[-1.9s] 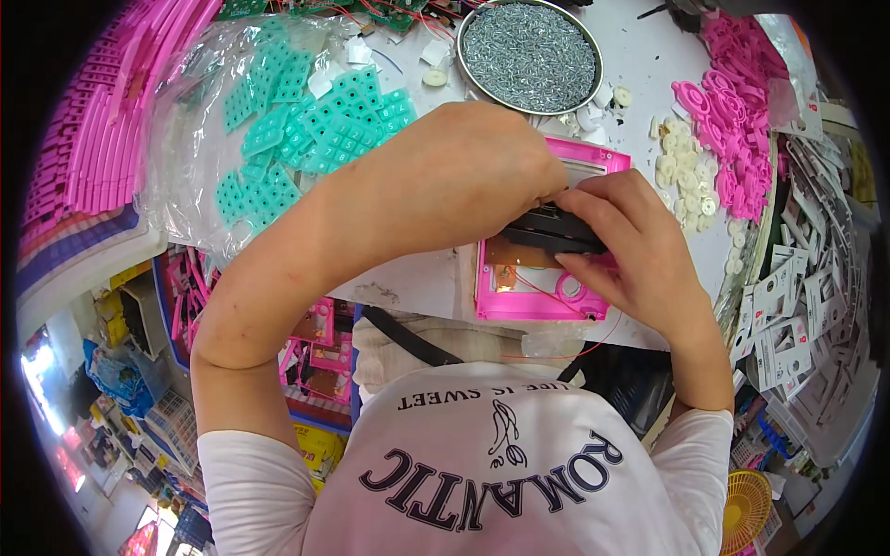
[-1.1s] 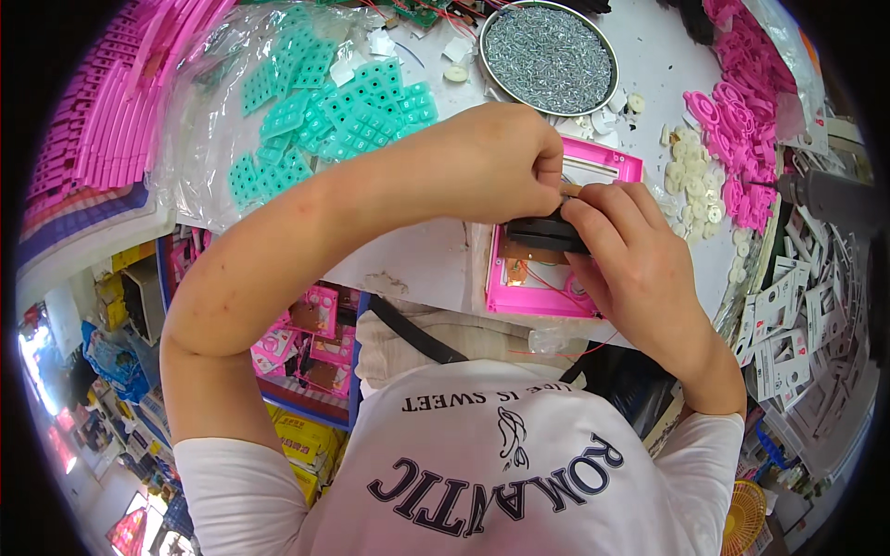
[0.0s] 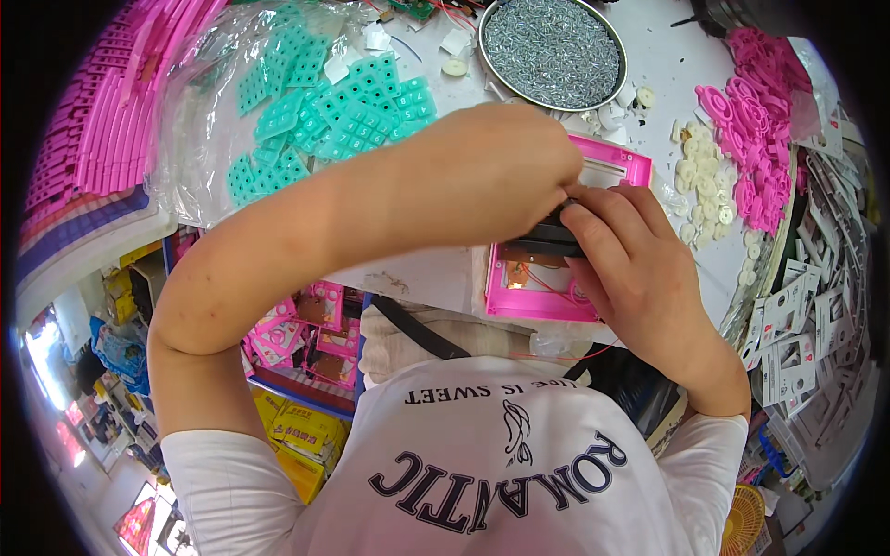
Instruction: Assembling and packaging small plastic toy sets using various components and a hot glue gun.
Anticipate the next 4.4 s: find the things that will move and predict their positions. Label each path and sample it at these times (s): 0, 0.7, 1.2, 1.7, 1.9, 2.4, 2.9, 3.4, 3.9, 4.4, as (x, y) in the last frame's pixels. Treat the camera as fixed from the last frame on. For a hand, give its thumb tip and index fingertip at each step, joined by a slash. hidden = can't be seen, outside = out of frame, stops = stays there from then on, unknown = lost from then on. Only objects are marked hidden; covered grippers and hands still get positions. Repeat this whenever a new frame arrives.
black plastic mechanism: (553, 239) (551, 235) (557, 231) (566, 227) (566, 227) (566, 227) (572, 229) (565, 227) (555, 229) (567, 229)
gray electric screwdriver: (737, 14) (737, 14) (737, 14) (760, 29) (813, 172) (812, 359) (805, 322) (775, 331) (747, 382) hidden
left hand: (543, 196)/(542, 184) (533, 201)/(526, 187) (558, 125)/(544, 116) (572, 53)/(544, 41) (593, 133)/(581, 118) (562, 245)/(572, 242) (541, 258)/(542, 212) (544, 254)/(543, 210) (537, 254)/(541, 214) (548, 251)/(543, 191)
right hand: (589, 261)/(571, 209) (589, 258)/(571, 211) (600, 260)/(584, 194) unknown

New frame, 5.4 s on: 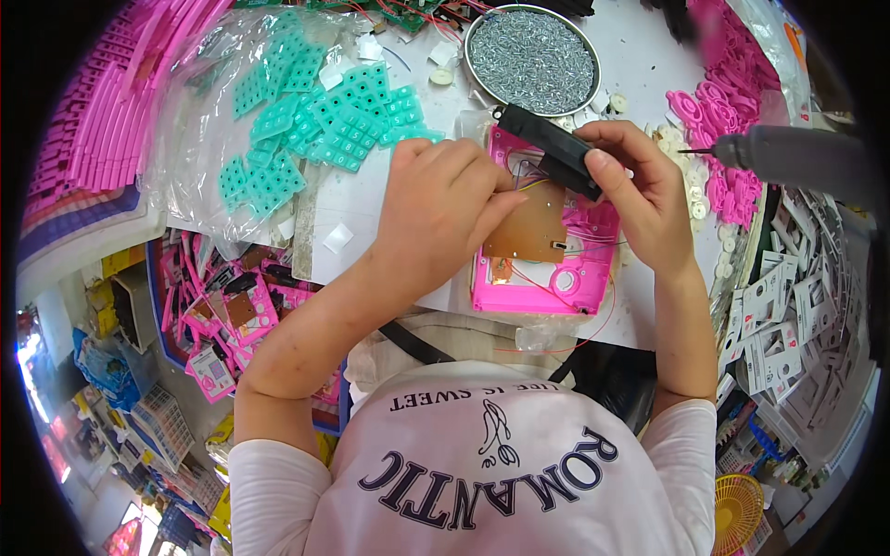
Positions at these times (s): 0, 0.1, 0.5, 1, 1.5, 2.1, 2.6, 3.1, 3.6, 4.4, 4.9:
black plastic mechanism: (552, 149) (543, 153) (555, 155) (559, 164) (569, 168) stops
gray electric screwdriver: (804, 160) (804, 160) (804, 160) (804, 160) (804, 160) (804, 160) (759, 60) (796, 109) (801, 131) (808, 319) (816, 314)
left hand: (513, 195)/(503, 187) (526, 187)/(515, 179) (481, 235)/(472, 224) (494, 223)/(496, 190) (513, 205)/(534, 157) (509, 193)/(524, 158) (525, 71)/(515, 63) (527, 68)/(509, 60) (524, 52)/(504, 53) (568, 247)/(577, 240) (588, 224)/(590, 213)
right hand: (587, 154)/(576, 138) (581, 157)/(572, 138) (596, 156)/(580, 147) (588, 129)/(602, 151) (598, 196)/(586, 145) (603, 198)/(590, 138) (748, 77)/outside (751, 107)/(734, 28) (724, 115)/(727, 52) (769, 364)/(792, 266) (791, 322)/(807, 252)

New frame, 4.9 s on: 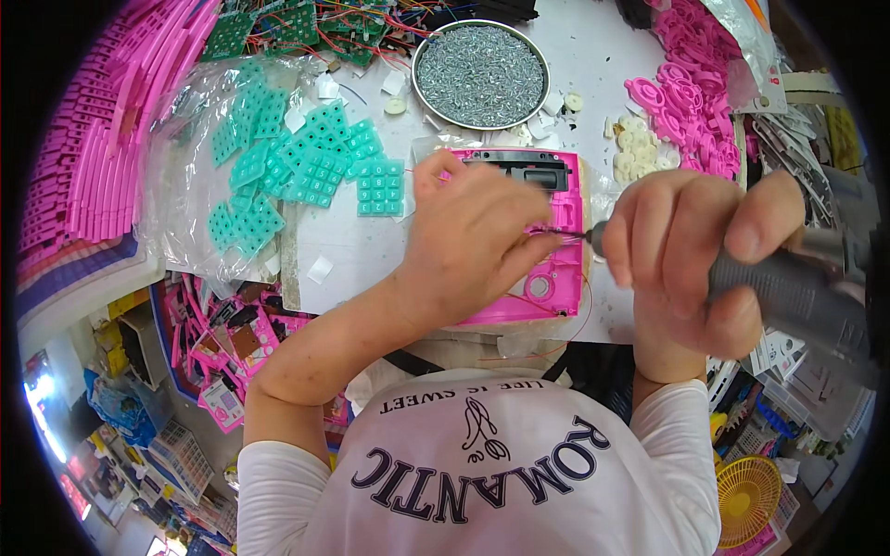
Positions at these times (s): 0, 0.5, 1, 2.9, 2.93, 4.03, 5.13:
pink toy panel with circuit board: (545, 261) (545, 261) (397, 301) hidden hidden hidden hidden
black plastic mechanism: (526, 171) (536, 174) (344, 245) hidden hidden hidden hidden
gray electric screwdriver: (779, 292) (735, 135) (703, 25) stops
pink toy panel frame: hidden hidden hidden (111, 100) (111, 100) (387, 270) (425, 119)
white printed faceplate: hidden hidden hidden hidden hidden (754, 270) (431, 247)
pink round dial: hidden hidden hidden (542, 245) (542, 244) (525, 252) hidden
left hand: (544, 230)/(541, 219) (523, 196)/(523, 182) (349, 280)/(343, 204) (155, 102)/(125, 82) (114, 103)/(86, 99) (303, 296)/(330, 236) (277, 210)/(377, 165)
right hand: (740, 307)/(750, 226) (580, 115)/(606, 114) (662, 81)/(660, 45) (552, 291)/(554, 260) (552, 292)/(554, 261) (762, 254)/(780, 238) (516, 319)/(489, 291)

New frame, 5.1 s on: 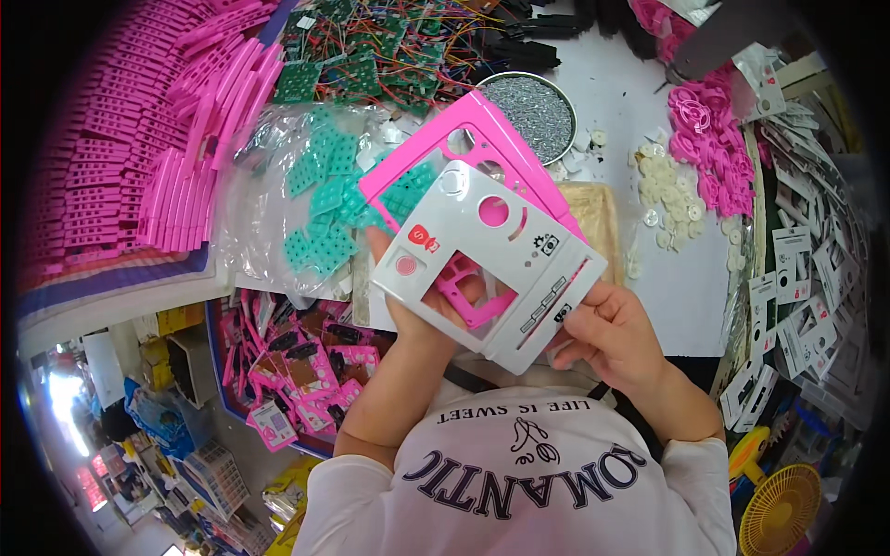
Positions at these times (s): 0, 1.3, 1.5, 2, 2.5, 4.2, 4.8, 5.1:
pink toy panel frame: (480, 160) (548, 262) (552, 249) (543, 257) (534, 245) (482, 233) (495, 227) (503, 230)
white printed faceplate: (489, 264) (475, 273) (486, 288) (484, 290) (487, 279) (436, 256) (460, 250) (469, 251)
left hand: (357, 232)/(442, 198) (465, 308)/(376, 214) (476, 316)/(393, 217) (481, 322)/(404, 228) (488, 302)/(407, 224) (423, 263)/(350, 202) (467, 281)/(362, 208) (511, 333)/(424, 213)
right hand: (561, 322)/(538, 302) (570, 276)/(544, 227) (571, 258)/(534, 221) (560, 272)/(526, 229) (521, 302)/(516, 216) (514, 338)/(519, 218) (514, 329)/(526, 233) (512, 336)/(521, 226)

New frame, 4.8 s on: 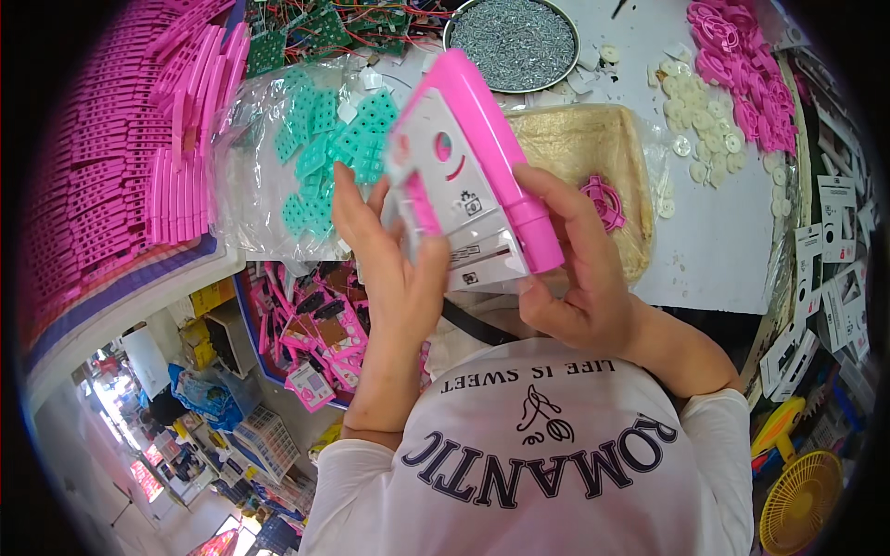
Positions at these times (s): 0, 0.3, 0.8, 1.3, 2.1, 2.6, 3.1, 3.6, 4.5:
pink toy panel frame: (487, 164) (494, 167) (446, 178) (462, 166) (533, 188) (570, 197) (563, 194) (568, 185) (555, 184)
white printed faceplate: (448, 195) (455, 196) (456, 198) (472, 184) (526, 236) (555, 231) (553, 241) hidden hidden
left hand: (462, 229)/(339, 164) (517, 288)/(405, 158) (318, 176)/(358, 159) (350, 181)/(395, 177) (440, 222)/(434, 187) (491, 257)/(494, 214) (498, 283)/(522, 240) (562, 280)/(576, 227) (589, 274)/(589, 262)
right hand: (520, 283)/(522, 167) (512, 294)/(512, 159) (549, 266)/(540, 182) (560, 260)/(563, 176) (634, 184)/(643, 148) (647, 247)/(651, 218) (616, 280)/(613, 247) (690, 152)/(691, 138) (603, 249)/(604, 237)

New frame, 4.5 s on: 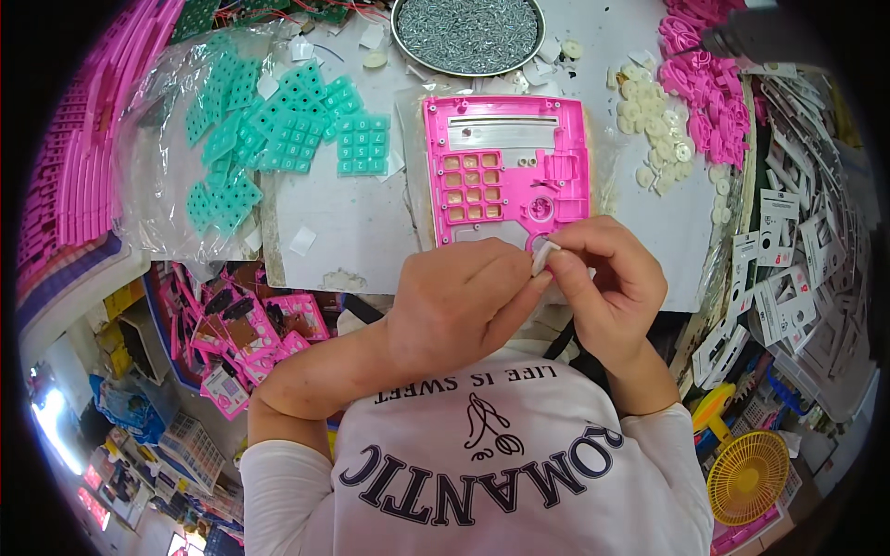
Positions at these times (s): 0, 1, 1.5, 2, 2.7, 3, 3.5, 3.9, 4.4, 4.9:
gray electric screwdriver: (772, 35) hidden hidden (764, 78) (761, 313) (745, 266) (740, 219) (802, 119) hidden hidden
pink toy panel frame: (508, 174) (508, 174) (508, 174) (508, 174) (508, 174) (525, 180) (524, 177) (496, 187) stops
small white plastic disc: (545, 257) (539, 212) stops
teal rubber keypad: (363, 145) (363, 145) (363, 145) (363, 145) (363, 145) (363, 145) (363, 145) (363, 145) (354, 139) (474, 317)
left hand: (531, 279)/(533, 268) (484, 64)/(472, 49) (454, 14)/(437, 10) (516, 80)/(501, 68) (536, 235)/(547, 219) (525, 240)/(534, 208) (520, 228)/(529, 206) (340, 201)/(333, 188) (357, 163)/(336, 144) (462, 326)/(453, 278)
right hand: (549, 254)/(552, 242) (552, 204)/(562, 198) (557, 199)/(559, 184) unknown

